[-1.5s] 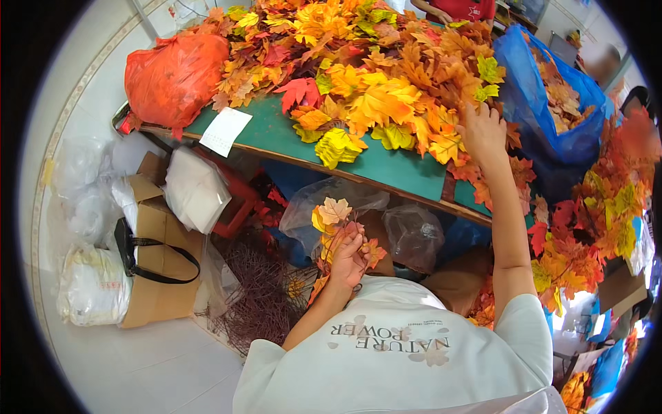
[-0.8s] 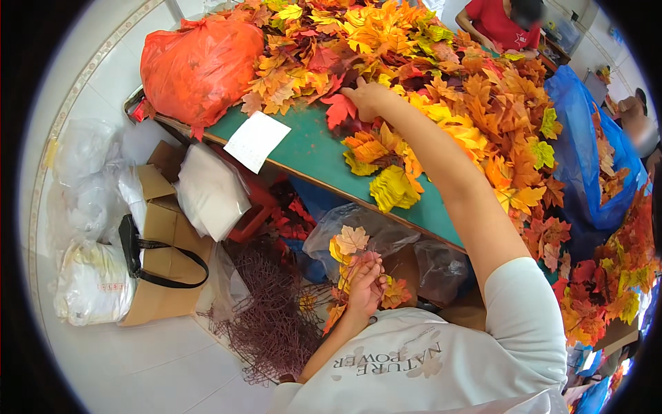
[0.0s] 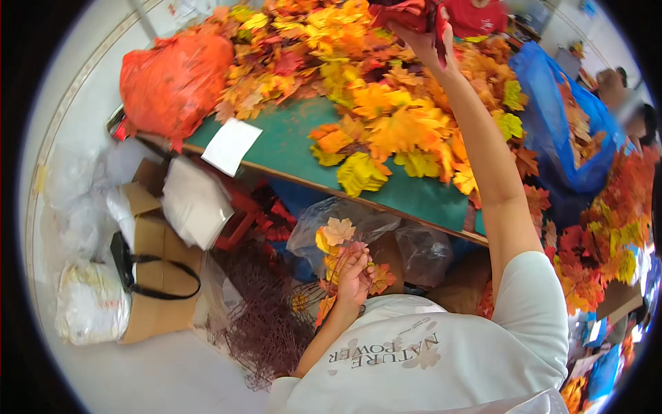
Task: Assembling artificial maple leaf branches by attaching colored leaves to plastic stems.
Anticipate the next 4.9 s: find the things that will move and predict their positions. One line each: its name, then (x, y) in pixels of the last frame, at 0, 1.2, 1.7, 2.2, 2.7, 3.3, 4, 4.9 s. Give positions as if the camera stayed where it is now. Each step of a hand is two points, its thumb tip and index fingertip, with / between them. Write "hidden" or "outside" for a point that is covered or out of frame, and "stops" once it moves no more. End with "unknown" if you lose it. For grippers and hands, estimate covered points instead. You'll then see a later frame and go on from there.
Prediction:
artificial maple branch with brown plastic stem: (342, 261) (362, 266) (364, 253) (380, 256) (379, 253) (384, 254) (386, 251) (378, 246)
bunch of red and dark purple leaves: (408, 16) (466, 145) (485, 199) stops
sprig with one red and one purple leaf: hidden hidden (515, 163) (432, 233) (432, 234) (438, 235) (441, 237) (427, 254)
left hand: (364, 256)/(365, 249) (391, 268)/(394, 262) (398, 262)/(398, 251) (416, 265)/(412, 252) (417, 264)/(414, 253) (423, 264)/(421, 255) (425, 263)/(423, 254) (407, 259)/(408, 250)
right hand: (395, 25)/(403, 6) (476, 133)/(479, 128) (496, 164)/(490, 159) (430, 253)/(429, 246) (428, 254)/(427, 250) (431, 252)/(426, 250) (429, 256)/(428, 253) (415, 259)/(417, 256)

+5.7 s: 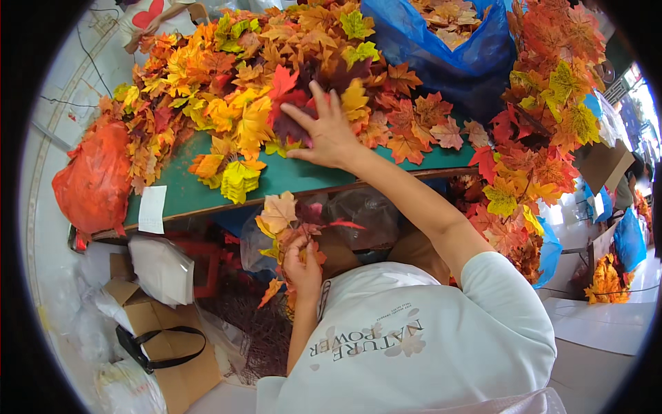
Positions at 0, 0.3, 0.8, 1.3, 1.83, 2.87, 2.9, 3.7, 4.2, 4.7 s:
artificial maple branch with brown plastic stem: (284, 236) (290, 239) (301, 244) (286, 239) (286, 242) (286, 228) (286, 228) (289, 223) stops
bunch of red and dark purple leaves: (291, 109) (257, 114) (278, 131) stops
sprig with one red and one purple leaf: (326, 219) (317, 239) (340, 243) (272, 232) (268, 233) (270, 221) (270, 221) (275, 217) stops
sprig of orange leaves: hidden (398, 77) (398, 77) (397, 76) (396, 74) (325, 201) (325, 202) (330, 201) (332, 208) (326, 201)
left hand: (306, 243)/(305, 238) (309, 247)/(309, 240) (317, 253)/(315, 247) (309, 248)/(311, 243) (305, 248)/(306, 241) (318, 228)/(314, 221) (318, 228)/(314, 221) (322, 226)/(316, 219) (321, 226)/(316, 219) (307, 230)/(312, 223)
right hand: (293, 151)/(289, 104) (262, 151)/(252, 112) (327, 110)/(318, 96) (383, 70)/(384, 68) (391, 38)/(389, 37) (326, 213)/(323, 198) (326, 214)/(323, 198) (332, 211)/(328, 207) (330, 221)/(329, 209) (324, 214)/(322, 201)

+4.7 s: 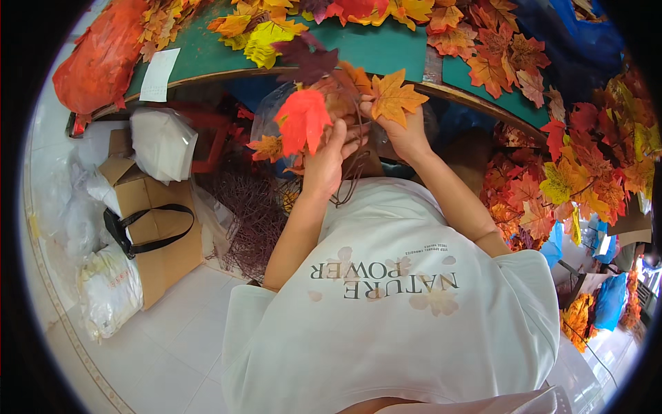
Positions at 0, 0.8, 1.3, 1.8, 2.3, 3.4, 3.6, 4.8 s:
artificial maple branch with brown plastic stem: (324, 109) (323, 115) (294, 144) (295, 151) (286, 131) (281, 127) (282, 129) (282, 123)
sprig with one red and one purple leaf: (306, 91) (306, 85) (247, 155) (312, 94) (326, 94) (331, 92) (333, 93) hidden
sprig of orange leaves: (379, 91) (374, 92) (302, 113) hidden hidden hidden hidden hidden
sprig of yellow-green leaves: (269, 42) (269, 42) (269, 42) (269, 42) (269, 42) (267, 13) outside (334, 83)
left hand: (342, 118)/(349, 111) (356, 143)/(364, 143) (339, 151)/(339, 146) (321, 136)/(318, 134) (313, 139)/(311, 136) (316, 137)/(314, 129) (315, 139)/(314, 131) (336, 122)/(323, 103)
right hand: (368, 106)/(371, 90) (361, 107)/(359, 100) (354, 132)/(352, 127) (501, 72)/(501, 67) (387, 25)/(385, 19) outside outside (343, 109)/(343, 105)

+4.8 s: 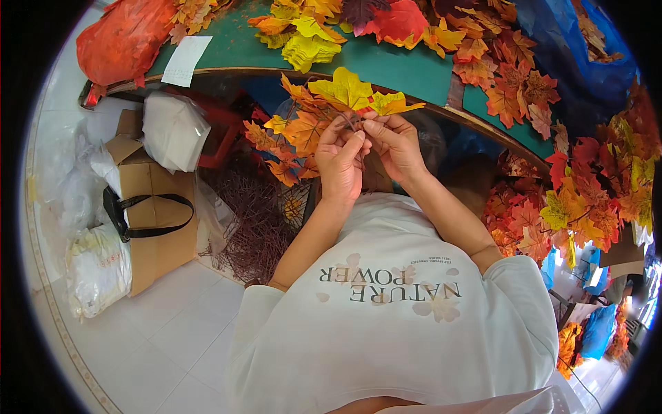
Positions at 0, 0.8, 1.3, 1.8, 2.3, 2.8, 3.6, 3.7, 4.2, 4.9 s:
sprig of yellow-green leaves: (364, 96) (377, 98) (378, 98) (380, 101) (387, 103) (387, 105) (387, 103) (387, 103) (392, 108) (389, 103)
left hand: (362, 133)/(351, 113) (373, 135)/(363, 112) (375, 134)/(366, 113) (377, 133)/(369, 114) (380, 134)/(371, 114) (377, 138)/(369, 118) (378, 138)/(371, 117) (377, 138)/(370, 117) (376, 134)/(371, 118) (375, 138)/(375, 125)
right hand: (370, 122)/(370, 118) (383, 122)/(377, 119) (386, 122)/(376, 120) (387, 124)/(378, 122) (387, 129)/(386, 123) stops

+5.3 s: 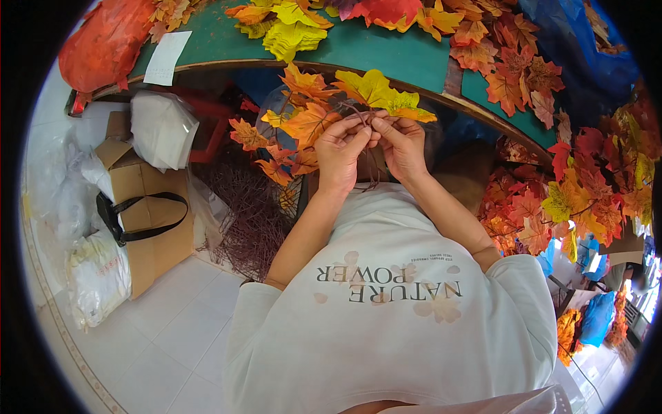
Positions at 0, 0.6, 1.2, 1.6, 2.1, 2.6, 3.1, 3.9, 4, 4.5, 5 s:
artificial maple branch with brown plastic stem: (310, 118) (314, 119) (315, 123) (315, 122) (319, 126) stops
sprig of yellow-green leaves: (383, 96) (381, 92) (385, 101) (388, 101) (384, 105) (385, 104) (387, 105) (398, 110) (398, 109) stops
left hand: (368, 129)/(366, 116) (370, 129)/(368, 116) (369, 131)/(370, 119) (369, 131)/(369, 118) (372, 140)/(370, 126) (374, 141)/(371, 128) (377, 142)/(374, 128) (377, 135)/(375, 125) stops
right hand: (380, 121)/(379, 115) (383, 119)/(380, 113) (376, 125)/(376, 121) (382, 124)/(377, 120) (386, 129)/(375, 133) (391, 127)/(378, 132) (388, 129)/(376, 132) (388, 133)/(385, 129) (389, 133)/(385, 129) (392, 130)/(382, 131) (394, 128)/(384, 129)

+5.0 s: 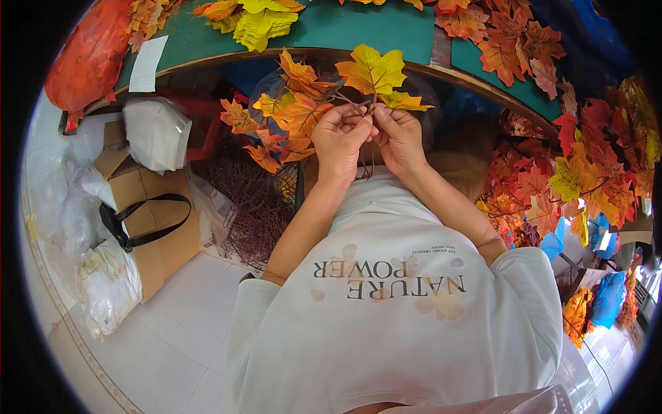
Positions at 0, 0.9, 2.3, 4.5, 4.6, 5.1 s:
artificial maple branch with brown plastic stem: (304, 110) (304, 110) (270, 110) (318, 106) (319, 107) (328, 107)
sprig with one red and one purple leaf: hidden hidden (295, 70) (386, 90) (385, 90) (396, 96)
sprig of yellow-green leaves: (384, 82) (381, 83) (251, 85) (350, 57) (352, 56) (370, 58)
sprig of coral-orange leaves: (462, 23) (462, 23) (462, 23) (467, 80) (464, 84) (453, 88)
right hand: (381, 107)/(371, 109) (379, 108)/(369, 111) (346, 135)/(343, 114) (450, 99)/(444, 95) (447, 105)/(442, 100) (438, 108)/(432, 106)

